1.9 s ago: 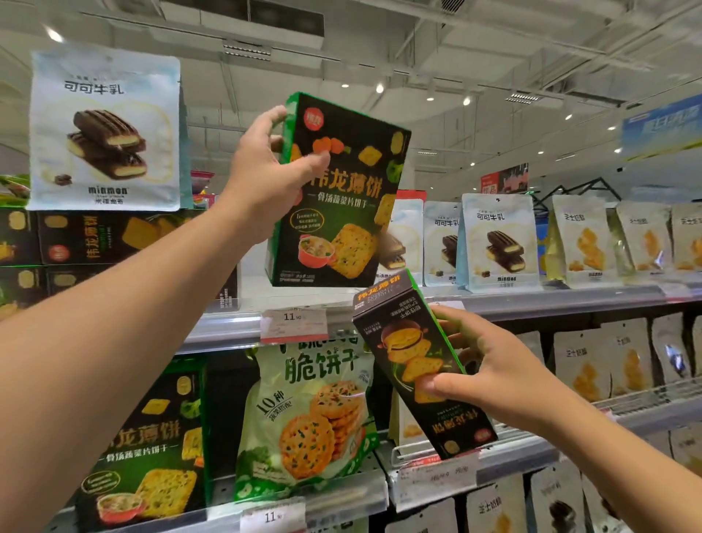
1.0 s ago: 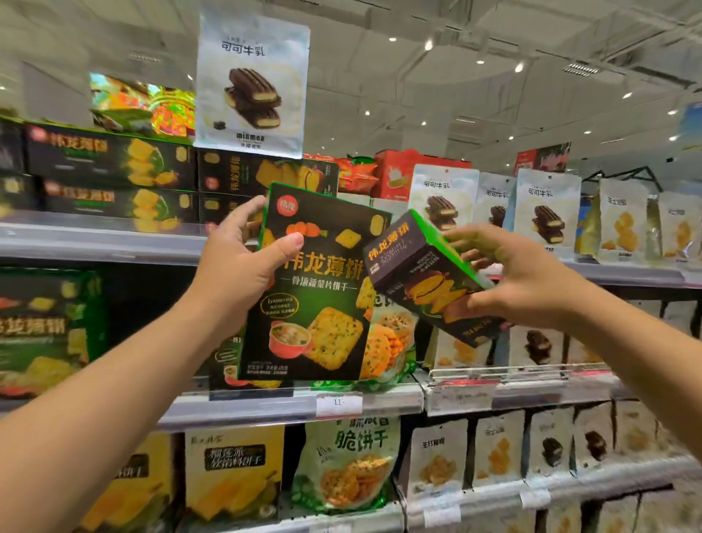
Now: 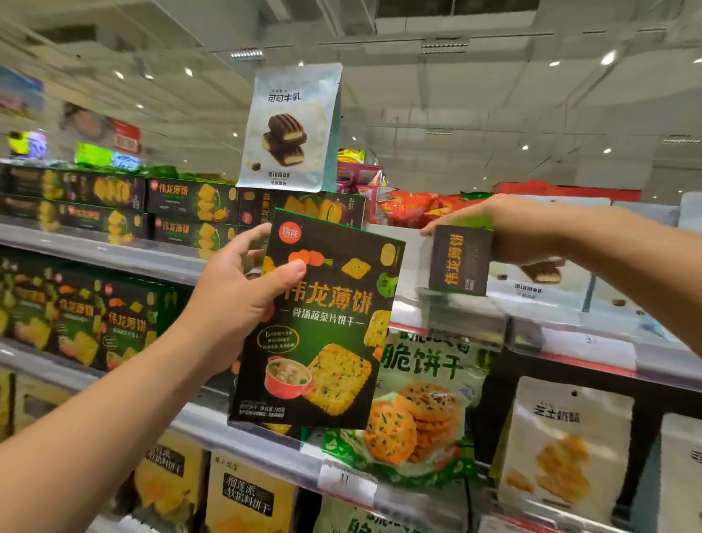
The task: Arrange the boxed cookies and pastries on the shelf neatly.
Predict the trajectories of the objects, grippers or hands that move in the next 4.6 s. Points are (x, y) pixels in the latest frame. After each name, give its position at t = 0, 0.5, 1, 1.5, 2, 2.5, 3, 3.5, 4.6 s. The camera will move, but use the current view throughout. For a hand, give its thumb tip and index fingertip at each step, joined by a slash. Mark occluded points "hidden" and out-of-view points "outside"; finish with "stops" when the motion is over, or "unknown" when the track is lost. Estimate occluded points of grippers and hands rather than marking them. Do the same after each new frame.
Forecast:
black and green cracker box: (318, 321) (335, 316) (308, 326) (297, 338) (298, 333) (269, 356) (168, 335) (139, 328) (185, 344)
black and green cracker box: (456, 259) (462, 261) (449, 278) (440, 280) (442, 275) stops
left hand: (300, 264)/(278, 222) (320, 260)/(302, 220) (294, 271)/(280, 236) (288, 289)/(274, 251) (286, 285)/(272, 246) (254, 312)/(250, 264) (141, 275)/(163, 263) (139, 276)/(152, 255) (145, 273)/(153, 253)
right hand: (460, 262)/(421, 237) (430, 246)/(453, 245) (503, 273)/(465, 255) (426, 262)/(419, 252) (385, 249)/(372, 235) (289, 314)/(273, 261) (187, 313)/(191, 271) (159, 310)/(169, 274) (204, 306)/(209, 283)

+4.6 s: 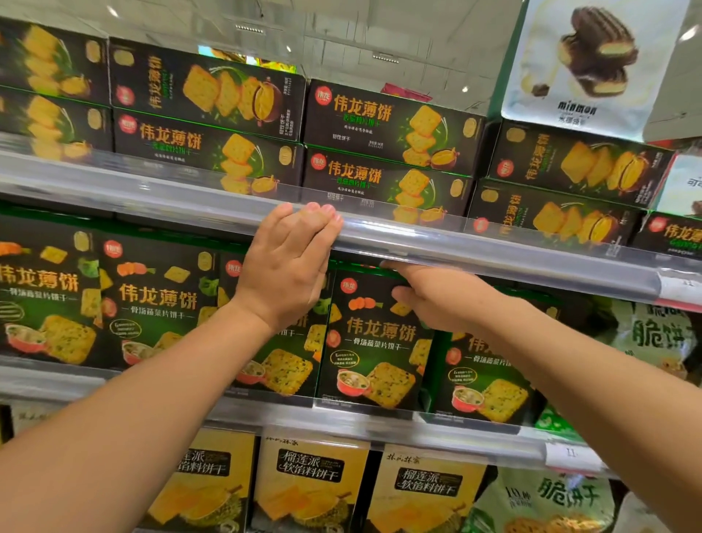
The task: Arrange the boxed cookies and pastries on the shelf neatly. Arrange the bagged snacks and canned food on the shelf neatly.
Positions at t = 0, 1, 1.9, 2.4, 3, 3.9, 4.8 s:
pale blue chocolate cookie bag: (598, 55) (598, 55) (598, 55) (598, 55) (605, 43) outside outside
left hand: (319, 244)/(330, 212) (332, 243)/(332, 215) (511, 264)/(517, 223) (580, 232)/(558, 193) (596, 72)/(523, 52) outside outside
right hand: (392, 286)/(380, 253) (456, 323)/(454, 268) (621, 275)/(611, 247) (629, 282)/(613, 251) (631, 280)/(613, 252) outside outside

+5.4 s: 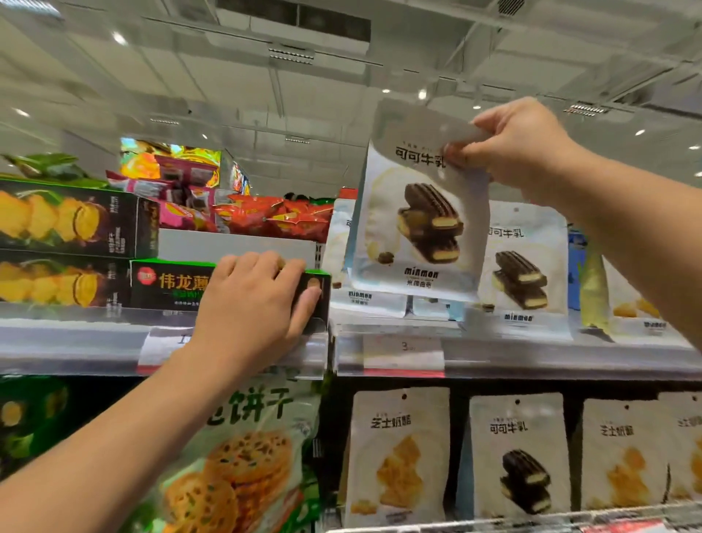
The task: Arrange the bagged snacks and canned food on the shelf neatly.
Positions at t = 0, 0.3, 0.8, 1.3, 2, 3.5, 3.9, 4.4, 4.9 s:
pale blue chocolate cookie bag: (422, 203) (389, 250) (391, 257) stops
pale blue chocolate cookie bag: (523, 271) (523, 271) (515, 270) (506, 263) (503, 266) (509, 268) stops
white and yellow cheese cracker bag: (397, 457) (397, 457) (397, 457) (397, 457) (397, 457) (393, 455) (420, 472) outside outside
left hand: (310, 290)/(287, 282) (306, 290)/(284, 280) (413, 329)/(403, 298) (450, 338)/(438, 312) (450, 335)/(435, 316) (391, 425)/(372, 368) (411, 425)/(402, 431) (500, 472)/(495, 453) outside
right hand: (438, 155)/(443, 146) (400, 199)/(408, 195) (457, 200)/(453, 183) (491, 188)/(471, 185) (491, 197)/(459, 184) (519, 345)/(501, 317) (520, 345)/(501, 318) (561, 497)/(524, 435) outside

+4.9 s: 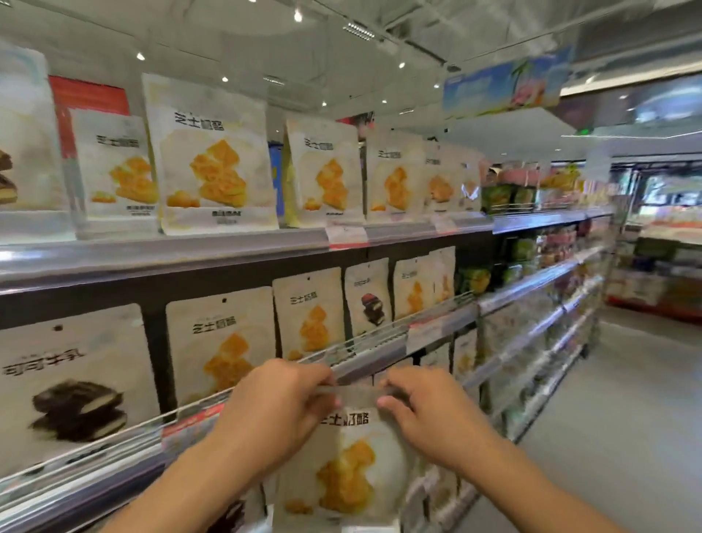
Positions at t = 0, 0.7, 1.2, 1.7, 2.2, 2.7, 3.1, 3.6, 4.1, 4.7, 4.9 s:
white and yellow cheese cracker bag: (344, 459) (520, 388) (470, 335) (450, 307) (450, 291) (389, 294) (369, 287) (372, 302) (390, 299) (386, 303) (385, 303)
pale blue chocolate cookie bag: (369, 299) (369, 299) (369, 299) (389, 297) (385, 312) (347, 384) (349, 392) (359, 392) (364, 390) (362, 403) (359, 400)
left hand: (344, 394)/(333, 390) (482, 338)/(480, 344) (391, 281)/(378, 257) (399, 264)/(395, 266) (388, 262)/(391, 265) (350, 321)/(351, 324) (351, 334)/(351, 340) (360, 334)/(359, 338) (366, 336)/(361, 340) (363, 342)/(357, 345) (360, 338)/(353, 343)
right hand: (373, 395)/(386, 408) (523, 344)/(533, 350) (477, 301)/(489, 305) (455, 275)/(460, 279) (447, 255)/(452, 253) (401, 261)/(395, 257) (382, 251)/(378, 250) (384, 269)/(375, 263) (362, 276)/(346, 255) (345, 275)/(341, 274) (346, 277)/(333, 267)

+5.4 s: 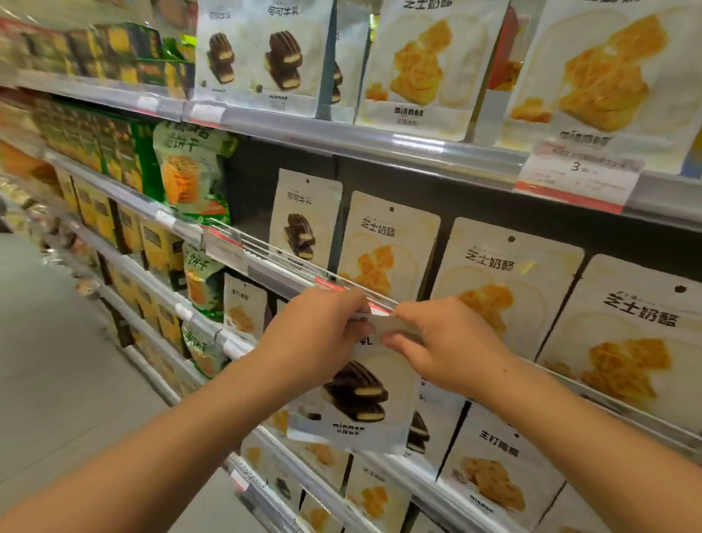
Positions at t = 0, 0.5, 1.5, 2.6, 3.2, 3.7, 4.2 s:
pale blue chocolate cookie bag: (356, 385) (260, 285) (254, 196) (257, 209) (252, 199) stops
left hand: (369, 318)/(368, 318) (146, 214)/(139, 229) (179, 105)/(189, 88) (184, 107)/(188, 87) (206, 245)/(217, 222) (182, 267)/(191, 245) (215, 300)/(216, 298)
right hand: (377, 335)/(384, 335) (248, 236)/(254, 238) (246, 156)/(251, 170) (247, 170)/(260, 155) (239, 256)/(251, 236) stops

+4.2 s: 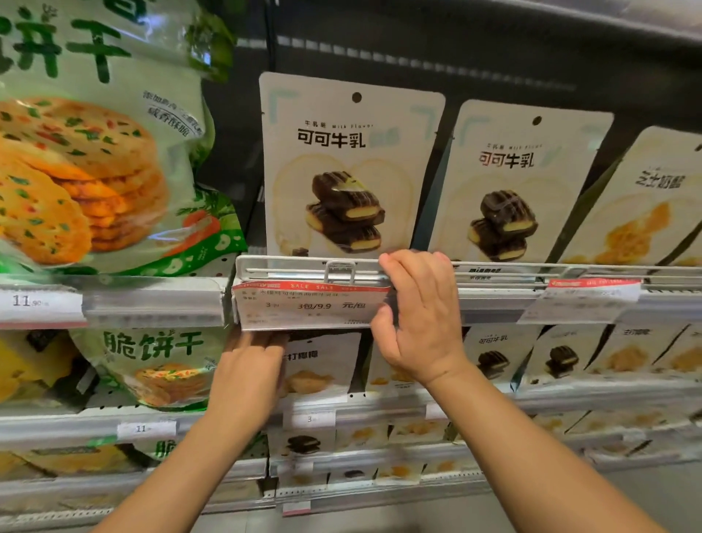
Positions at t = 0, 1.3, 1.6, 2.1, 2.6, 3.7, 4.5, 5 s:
white coconut cracker bag: (315, 368) outside outside outside outside outside outside outside
left hand: (277, 377)/(276, 373) outside outside outside outside outside outside outside
right hand: (381, 303)/(386, 251) outside outside outside outside outside outside outside

